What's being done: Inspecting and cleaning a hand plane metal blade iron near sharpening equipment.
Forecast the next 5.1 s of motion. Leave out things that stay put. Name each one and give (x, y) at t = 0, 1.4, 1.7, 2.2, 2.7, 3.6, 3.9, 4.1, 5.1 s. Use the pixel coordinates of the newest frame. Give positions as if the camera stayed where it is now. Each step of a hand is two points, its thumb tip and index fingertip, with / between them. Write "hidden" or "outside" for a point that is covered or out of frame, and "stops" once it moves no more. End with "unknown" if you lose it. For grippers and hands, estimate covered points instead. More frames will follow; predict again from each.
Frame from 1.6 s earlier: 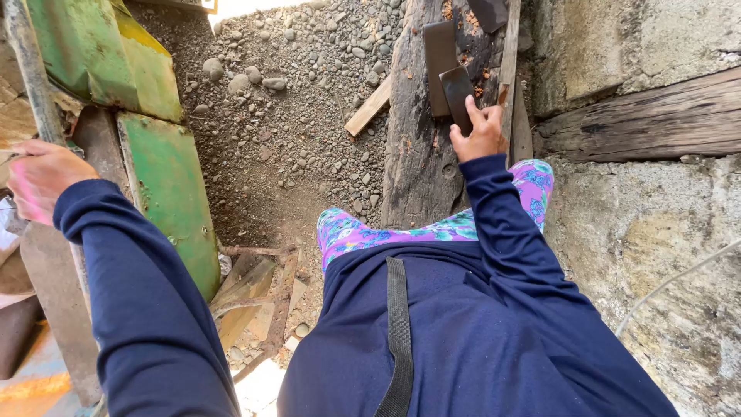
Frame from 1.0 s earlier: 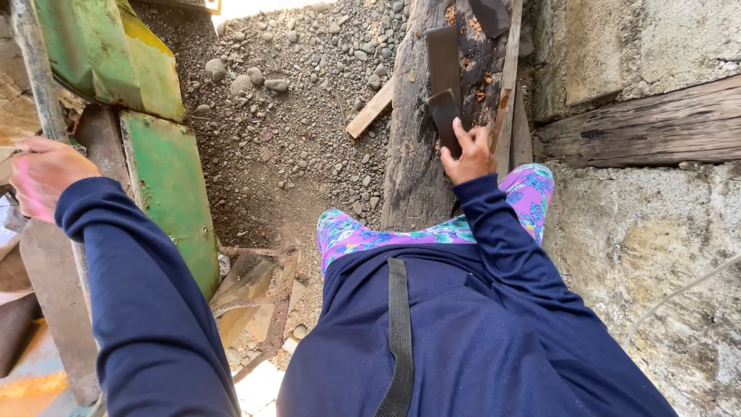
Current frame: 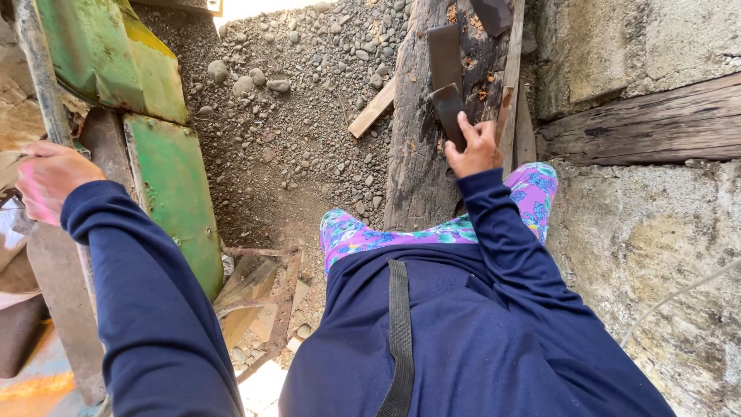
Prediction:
flat metal plane blade: (452, 116) (450, 114) (460, 90) (460, 103) (450, 108) (462, 107) (460, 115) (459, 111) (453, 121)
right hand: (449, 144)/(463, 114) (448, 143)/(461, 111) (456, 119)/(470, 88) (455, 131)/(471, 99) (446, 136)/(460, 106) (457, 135)/(472, 104) (458, 143)/(472, 113) (454, 140)/(470, 110) (450, 150)/(463, 120)

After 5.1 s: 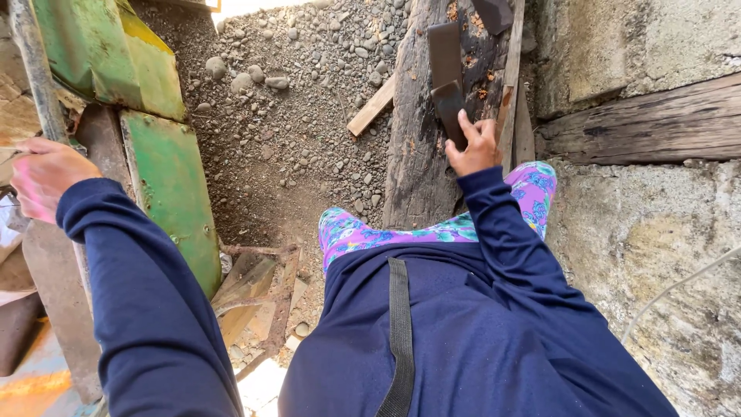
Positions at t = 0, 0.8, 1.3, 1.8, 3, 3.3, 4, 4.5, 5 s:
flat metal plane blade: (452, 114) (461, 105) (463, 100) (456, 105) (452, 117) (455, 102) (457, 115) (460, 107) (458, 105)
right hand: (449, 143)/(462, 112) (458, 133)/(472, 102) (458, 127)/(472, 96) (449, 133)/(465, 103) (450, 142)/(462, 114) (449, 129)/(464, 100) (454, 141)/(467, 113) (458, 131)/(472, 104) (456, 132)/(469, 104)

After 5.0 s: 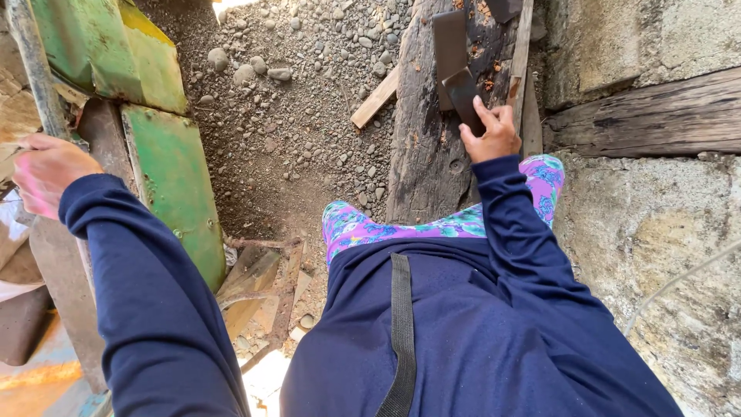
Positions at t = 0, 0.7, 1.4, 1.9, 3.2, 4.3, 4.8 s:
right hand: (463, 128)/(477, 99) (461, 115)/(477, 88) (464, 133)/(478, 105) (460, 137)/(474, 108) (452, 138)/(465, 108) (461, 137)/(474, 108) (462, 137)/(475, 109)

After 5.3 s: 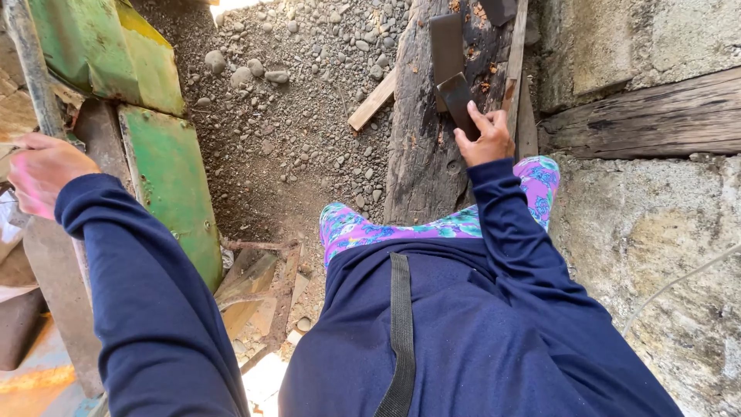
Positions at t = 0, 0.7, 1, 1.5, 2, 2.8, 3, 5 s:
flat metal plane blade: (460, 105) (461, 96) (457, 107) (462, 100) (460, 95) (458, 107) (482, 92) hidden
left hand: (15, 137)/(45, 160) (17, 136)/(43, 158) (14, 136)/(45, 160) (12, 137)/(45, 162) (9, 136)/(44, 160) (13, 137)/(41, 160) (14, 139)/(42, 162) (4, 124)/(42, 152)
right hand: (458, 132)/(471, 104) (455, 121)/(471, 94) (455, 132)/(469, 104) (459, 126)/(473, 99) (456, 121)/(471, 93) (458, 132)/(471, 103) (473, 117)/(492, 90) unknown

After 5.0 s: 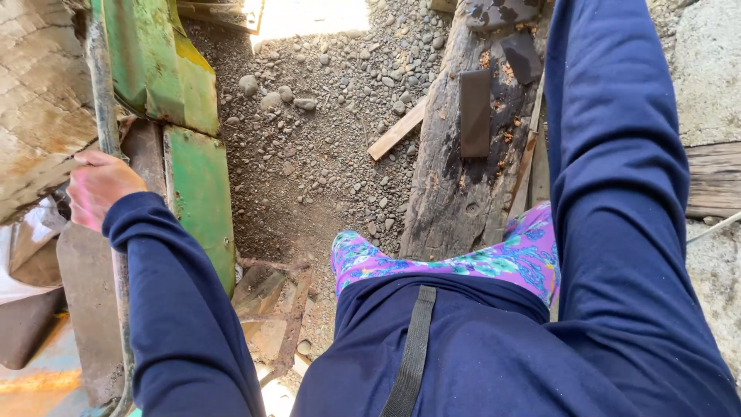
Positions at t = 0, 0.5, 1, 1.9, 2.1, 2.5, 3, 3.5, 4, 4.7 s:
flat metal plane blade: hidden hidden hidden (523, 156) (516, 149) (490, 168) (490, 173) (497, 158) (490, 153) (493, 149)
left hand: (75, 155)/(101, 179) (74, 161)/(101, 185) (75, 165)/(102, 190) (75, 170)/(97, 194) (76, 170)/(97, 194) (76, 169)/(99, 193) (74, 171)/(97, 194) (69, 169)/(87, 190) (68, 160)/(69, 180) (390, 346)/(392, 319)

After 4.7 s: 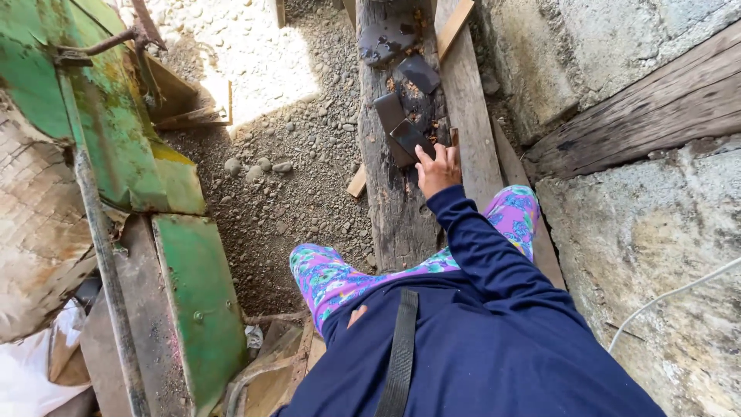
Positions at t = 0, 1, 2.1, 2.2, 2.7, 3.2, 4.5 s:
flat metal plane blade: (415, 144) (415, 151) (406, 161) (414, 155) (407, 147) (399, 139) (404, 149)
left hand: (381, 347)/(377, 322) (282, 273)/(267, 243) (91, 244)/(88, 252) (90, 243)/(86, 251) (88, 232)/(78, 252) (84, 235)/(76, 254) (85, 240)/(73, 257)
right hand: (418, 166)/(417, 147) (417, 173)/(416, 154) (409, 182)/(410, 163) (414, 176)/(415, 157) (407, 170)/(408, 153) (404, 166)/(404, 148) (406, 174)/(407, 156)

